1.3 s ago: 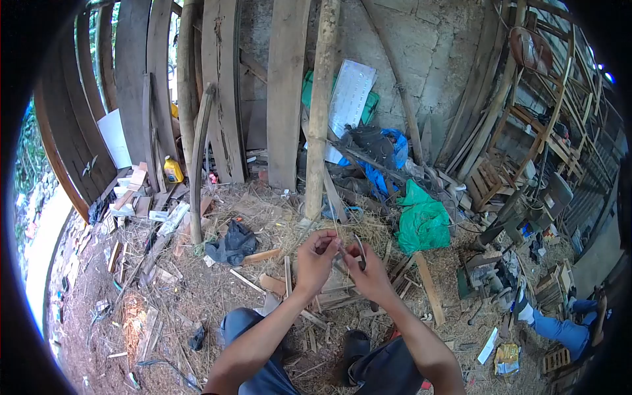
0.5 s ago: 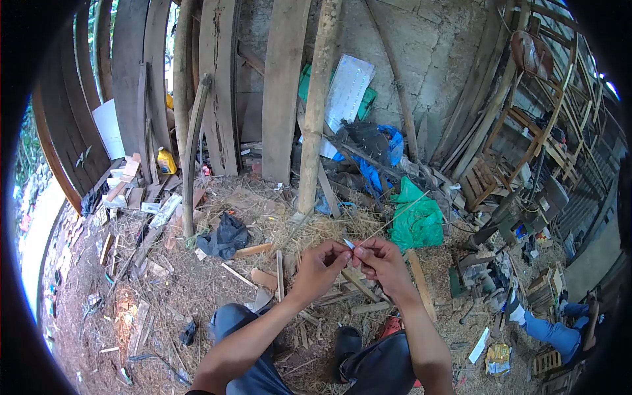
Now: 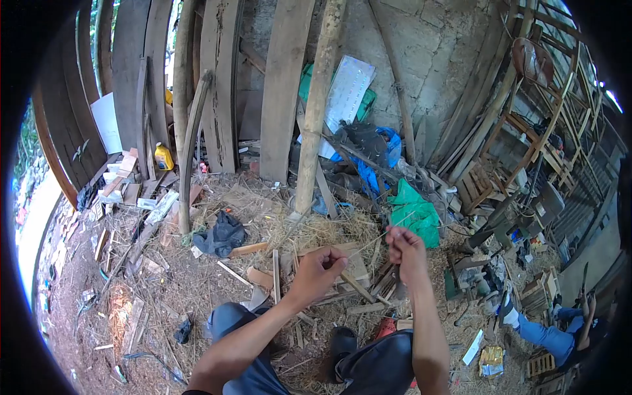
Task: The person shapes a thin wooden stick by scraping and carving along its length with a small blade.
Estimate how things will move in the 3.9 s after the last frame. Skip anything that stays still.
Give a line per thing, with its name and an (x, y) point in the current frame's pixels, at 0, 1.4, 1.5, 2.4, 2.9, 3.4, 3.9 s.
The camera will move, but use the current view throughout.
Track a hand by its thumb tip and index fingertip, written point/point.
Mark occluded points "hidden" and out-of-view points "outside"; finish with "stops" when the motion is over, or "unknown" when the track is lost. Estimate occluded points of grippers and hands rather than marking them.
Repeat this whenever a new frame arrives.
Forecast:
small knife with dark handle: (395, 253) (368, 266) (368, 266) (374, 264) (372, 262) (396, 260) (396, 261)
right hand: (395, 230)/(388, 231) (360, 252)/(357, 255) (361, 251)/(356, 254) (365, 247)/(363, 250) (365, 245)/(362, 249) (385, 237)/(382, 242) (392, 235)/(387, 242)

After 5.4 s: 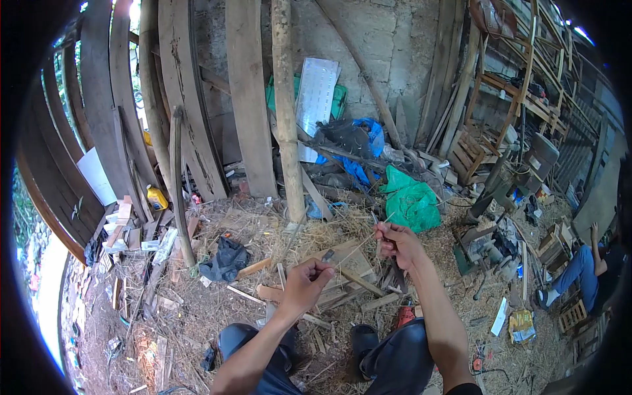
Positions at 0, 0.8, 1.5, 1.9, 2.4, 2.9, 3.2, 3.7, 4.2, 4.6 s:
thin wooden stick: (366, 239) (365, 239) (359, 236) (363, 237) (363, 236) (363, 236) (363, 237) (348, 233) (359, 233) (359, 234)
small knife with dark handle: (388, 249) (413, 241) (365, 257) (389, 244) (377, 251) (391, 244) (385, 245) (414, 242) (380, 248) (381, 249)
left hand: (332, 271)/(332, 272) (326, 269)/(324, 267) (323, 260)/(324, 261) (325, 263)/(324, 262) (331, 264)/(332, 264) (324, 265)/(323, 264) (328, 264)/(329, 263) (310, 263)/(311, 262) (323, 260)/(321, 257) (323, 262)/(321, 259)
right hand: (382, 224)/(378, 231) (411, 215)/(408, 217) (357, 239)/(349, 232) (384, 221)/(376, 226) (368, 231)/(361, 236) (388, 219)/(380, 221) (379, 223)/(372, 228) (418, 211)/(411, 213) (371, 227)/(364, 231) (374, 226)/(366, 229)

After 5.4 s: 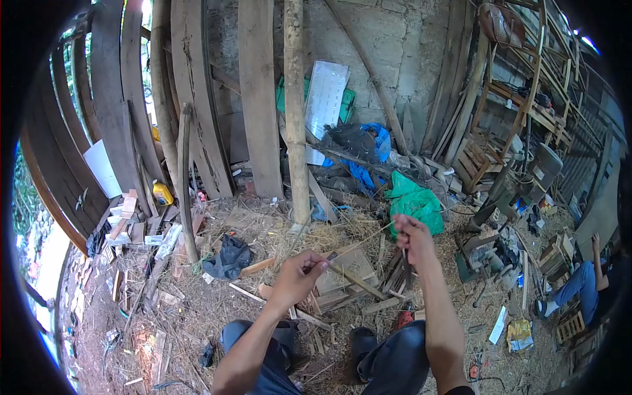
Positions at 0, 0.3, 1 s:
thin wooden stick: (365, 240) (343, 218) (356, 228)
small knife with dark handle: (405, 247) (410, 250) (353, 262)
left hand: (325, 265)/(325, 266) (312, 254)/(313, 254) (325, 253)/(325, 253)
right hand: (399, 219)/(392, 221) (408, 220)/(402, 222) (344, 242)/(335, 243)

